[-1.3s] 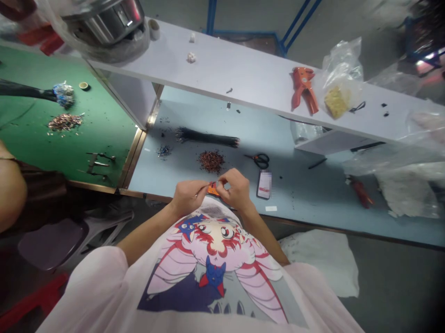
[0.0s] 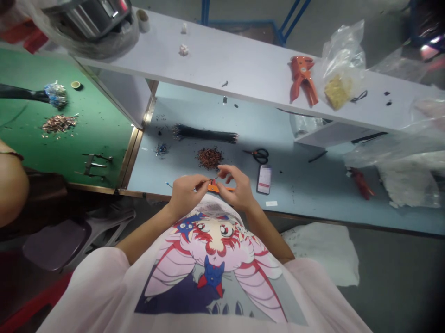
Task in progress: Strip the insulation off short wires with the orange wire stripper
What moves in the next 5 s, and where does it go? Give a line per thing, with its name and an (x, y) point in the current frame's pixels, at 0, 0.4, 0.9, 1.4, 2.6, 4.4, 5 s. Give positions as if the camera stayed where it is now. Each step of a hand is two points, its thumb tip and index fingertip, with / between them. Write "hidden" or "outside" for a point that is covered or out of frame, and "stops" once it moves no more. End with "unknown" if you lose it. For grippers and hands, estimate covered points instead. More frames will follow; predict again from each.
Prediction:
short black wire: (204, 183) (207, 184) (206, 179) (205, 180) (206, 180) hidden (196, 172)
left hand: (207, 183)/(210, 184) (208, 185)/(210, 188) (203, 184)/(206, 188) (201, 186)/(204, 187) (202, 184)/(210, 182) (204, 190)/(208, 191) (197, 169)/(198, 168)
right hand: (220, 184)/(218, 168) (218, 184)/(217, 168) (214, 183)/(207, 175) (213, 185)/(206, 180) (217, 180)/(211, 180) unknown

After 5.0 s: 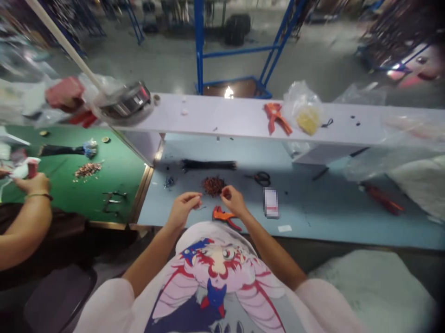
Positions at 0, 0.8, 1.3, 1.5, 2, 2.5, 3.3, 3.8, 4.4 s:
orange wire stripper: (223, 216) (223, 216) (223, 216) (223, 216) (223, 216) (223, 219) (226, 202) (224, 210) (225, 210)
short black wire: (200, 201) (210, 206) (207, 216) (208, 218) (209, 216) (187, 196) (196, 198) (200, 199) (201, 201)
left hand: (200, 198)/(202, 197) (212, 207)/(212, 207) (211, 209)/(209, 212) (212, 210)/(211, 214) (214, 207)/(212, 210) (189, 197)/(187, 198) (195, 195)/(196, 196) (201, 200)/(201, 200) (202, 203)/(203, 203)
right hand: (224, 197)/(222, 194) (215, 203)/(213, 205) (218, 205)/(215, 200) (216, 209)/(215, 206) (228, 195)/(226, 198) (229, 223)/(230, 213) (225, 211)/(217, 210) (226, 218)/(217, 221) (224, 222)/(215, 227)

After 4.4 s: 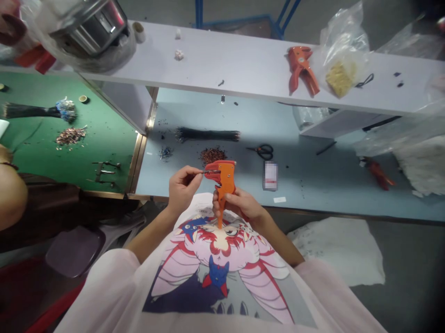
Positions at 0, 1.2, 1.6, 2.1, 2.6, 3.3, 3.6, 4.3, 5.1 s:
orange wire stripper: (225, 181) (227, 182) (227, 182) (228, 182) (250, 164) (248, 157) (283, 149) (234, 173) (233, 179)
short black wire: (200, 173) (200, 175) (200, 175) (200, 176) (211, 182) (213, 181) (184, 170) (216, 171) (218, 179)
left hand: (202, 175)/(203, 174) (203, 176)/(204, 177) (203, 177)/(204, 178) (202, 178)/(204, 178) (210, 184)/(213, 185) (209, 186)/(210, 188) (182, 177)/(182, 177) (215, 175)/(211, 176) (221, 182)/(224, 182)
right hand: (226, 195)/(215, 199) (224, 196)/(220, 202) (221, 200)/(224, 209) (225, 205)/(222, 201) (227, 182)/(229, 173) (224, 172)/(228, 169) (251, 158)/(255, 156) (235, 187)/(225, 183) (238, 192)/(227, 195)

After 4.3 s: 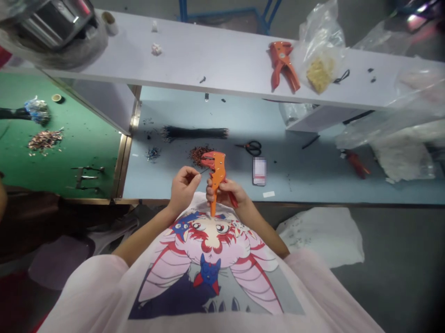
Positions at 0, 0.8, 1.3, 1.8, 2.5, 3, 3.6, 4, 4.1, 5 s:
orange wire stripper: (218, 174) (217, 180) (220, 179) (220, 177) (211, 166) (233, 177) (239, 171) (234, 172) (233, 173) (228, 176)
short black wire: (202, 172) (204, 180) (205, 181) (206, 180) (200, 167) (186, 174) (162, 179) (182, 175) (184, 174) (218, 174)
left hand: (201, 176)/(197, 177) (207, 182)/(210, 182) (208, 183)/(212, 183) (208, 183)/(211, 181) (201, 167)/(201, 166) (187, 173)/(184, 165) (175, 179)/(174, 180) (182, 177)/(185, 176) (186, 177)/(188, 174) (206, 182)/(209, 181)
right hand: (221, 187)/(212, 183) (223, 193)/(213, 196) (222, 192)/(217, 197) (219, 192)/(219, 200) (213, 163)/(208, 172) (226, 180)/(229, 181) (232, 177)/(233, 177) (231, 180)/(235, 178) (230, 182)/(235, 177) (226, 163)/(221, 162)

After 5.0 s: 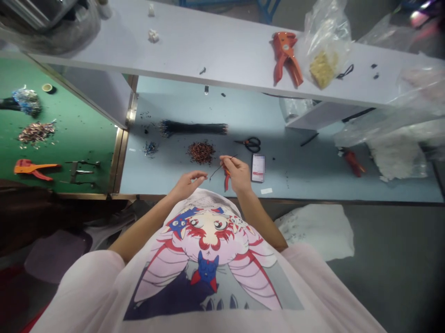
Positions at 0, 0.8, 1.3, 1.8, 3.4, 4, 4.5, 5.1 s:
short black wire: (216, 170) (219, 161) (221, 153) (217, 173) (210, 179) (207, 177) (204, 167) (194, 169)
left hand: (205, 178)/(207, 177) (212, 181)/(212, 179) (214, 179)/(211, 182) (207, 187)/(203, 190) (161, 157)/(159, 155) (164, 156)/(163, 150) (204, 169)/(205, 172) (196, 172)/(193, 169)
right hand: (225, 159)/(220, 157) (214, 170)/(214, 173) (213, 170)/(213, 175) (234, 156)/(233, 161) (224, 165)/(224, 168) (216, 165)/(216, 169) (208, 168)/(207, 170) (224, 174)/(229, 170)

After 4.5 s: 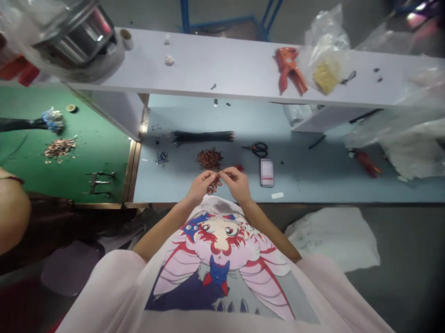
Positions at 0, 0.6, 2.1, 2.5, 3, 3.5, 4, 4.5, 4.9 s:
orange wire stripper: (238, 170) (240, 174) (236, 178) (237, 179) (235, 180) (233, 178) (241, 167) (249, 160) (241, 146)
short black wire: (218, 174) (208, 175) (209, 171) (211, 173) (210, 174) (207, 174) (211, 175) (215, 181) (195, 171)
left hand: (219, 175)/(218, 179) (210, 178)/(206, 176) (209, 173)/(211, 169) (209, 175)/(213, 173) (209, 176)/(212, 174) (208, 175)/(211, 173) (208, 177)/(210, 175) (209, 183)/(212, 182) (195, 173)/(195, 172)
right hand: (222, 174)/(221, 176) (235, 180)/(240, 175) (232, 197)/(225, 190) (233, 197)/(228, 194) (232, 197)/(228, 197) (227, 191)/(235, 204) (229, 185)/(229, 179) (230, 175)/(234, 169) (230, 159)/(237, 153)

